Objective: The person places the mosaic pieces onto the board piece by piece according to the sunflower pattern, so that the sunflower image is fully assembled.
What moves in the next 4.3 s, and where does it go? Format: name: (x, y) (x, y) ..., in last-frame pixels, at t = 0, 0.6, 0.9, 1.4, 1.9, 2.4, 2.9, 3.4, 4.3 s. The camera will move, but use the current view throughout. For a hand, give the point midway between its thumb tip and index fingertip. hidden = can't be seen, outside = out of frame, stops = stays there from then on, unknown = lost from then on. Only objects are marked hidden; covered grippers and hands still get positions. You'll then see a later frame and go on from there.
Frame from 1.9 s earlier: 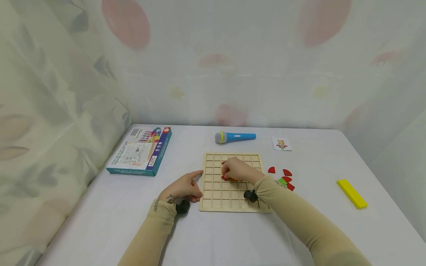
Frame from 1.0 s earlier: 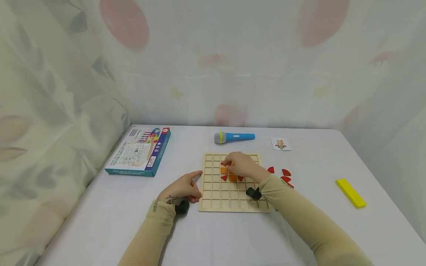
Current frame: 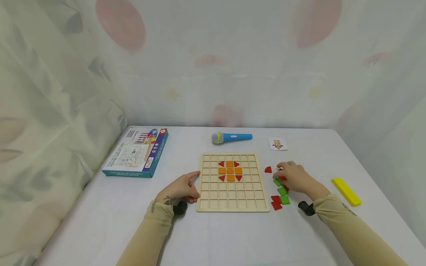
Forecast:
green square mosaic piece: (278, 182) (273, 179) (248, 178) (233, 185) stops
green square mosaic piece: (282, 191) (282, 191) (282, 191) (282, 191) (282, 191) (282, 191) (282, 191) (283, 191) (233, 194)
right hand: (274, 182) (269, 181) (245, 179) (227, 185) (225, 186) (250, 167) (278, 188) (278, 192) (228, 194)

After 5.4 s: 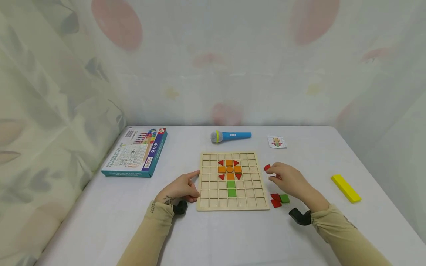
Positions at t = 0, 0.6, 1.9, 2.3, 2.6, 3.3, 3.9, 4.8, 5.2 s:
green square mosaic piece: (284, 199) (284, 198) (233, 201) stops
red quarter-circle mosaic piece: (268, 168) (268, 168) (268, 168) (268, 168) (268, 168) (268, 168) (268, 166) (240, 177) (240, 184)
right hand: (264, 178) (276, 201) (228, 202) (227, 202) (232, 188) (265, 164) (263, 170) (235, 178) (234, 184)

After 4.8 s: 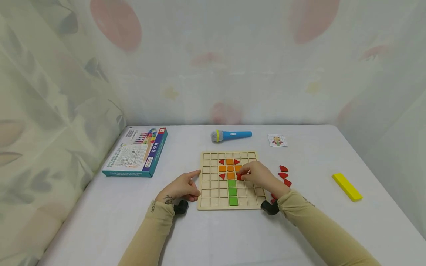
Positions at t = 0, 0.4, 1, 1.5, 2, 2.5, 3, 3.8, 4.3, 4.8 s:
red quarter-circle mosaic piece: (284, 168) (284, 168) (284, 168) (284, 168) (284, 168) (282, 167) (278, 165) (250, 181) stops
right hand: (235, 177) (235, 183) (235, 184) (252, 165) (280, 169) (280, 171) (273, 169) (246, 182) (244, 184) (255, 167)

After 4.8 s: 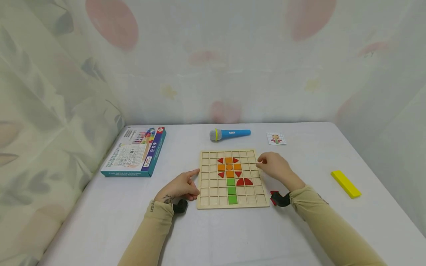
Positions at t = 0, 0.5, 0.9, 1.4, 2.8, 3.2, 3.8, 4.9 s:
red quarter-circle mosaic piece: (281, 173) (281, 173) (281, 172) (272, 169) (239, 189) stops
right hand: (253, 166) (277, 172) (279, 176) (263, 171) (236, 189) (237, 188) (273, 166) (283, 184)

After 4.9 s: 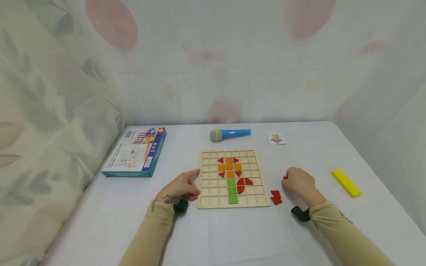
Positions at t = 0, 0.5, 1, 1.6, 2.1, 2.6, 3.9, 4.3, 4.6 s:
red quarter-circle mosaic piece: (286, 177) (285, 174) (277, 168) (228, 164) (223, 181) stops
right hand: (284, 184) (283, 183) (272, 173) (220, 165) (216, 181) (215, 183) (269, 185) (274, 197) (276, 197)

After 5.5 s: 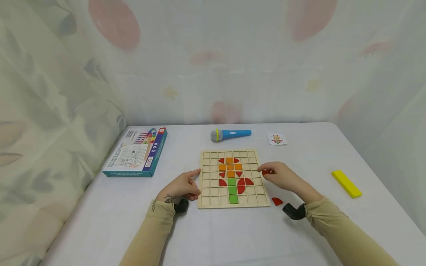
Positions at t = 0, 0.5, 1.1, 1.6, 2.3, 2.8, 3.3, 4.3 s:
red quarter-circle mosaic piece: (266, 172) (220, 171) (214, 183) stops
red quarter-circle mosaic piece: (277, 201) (277, 201) (277, 201) (277, 201) (277, 201) (277, 201) (277, 198) (226, 186)
right hand: (257, 175) (216, 172) (208, 185) (207, 184) (255, 171) (274, 204) (277, 204) (223, 186)

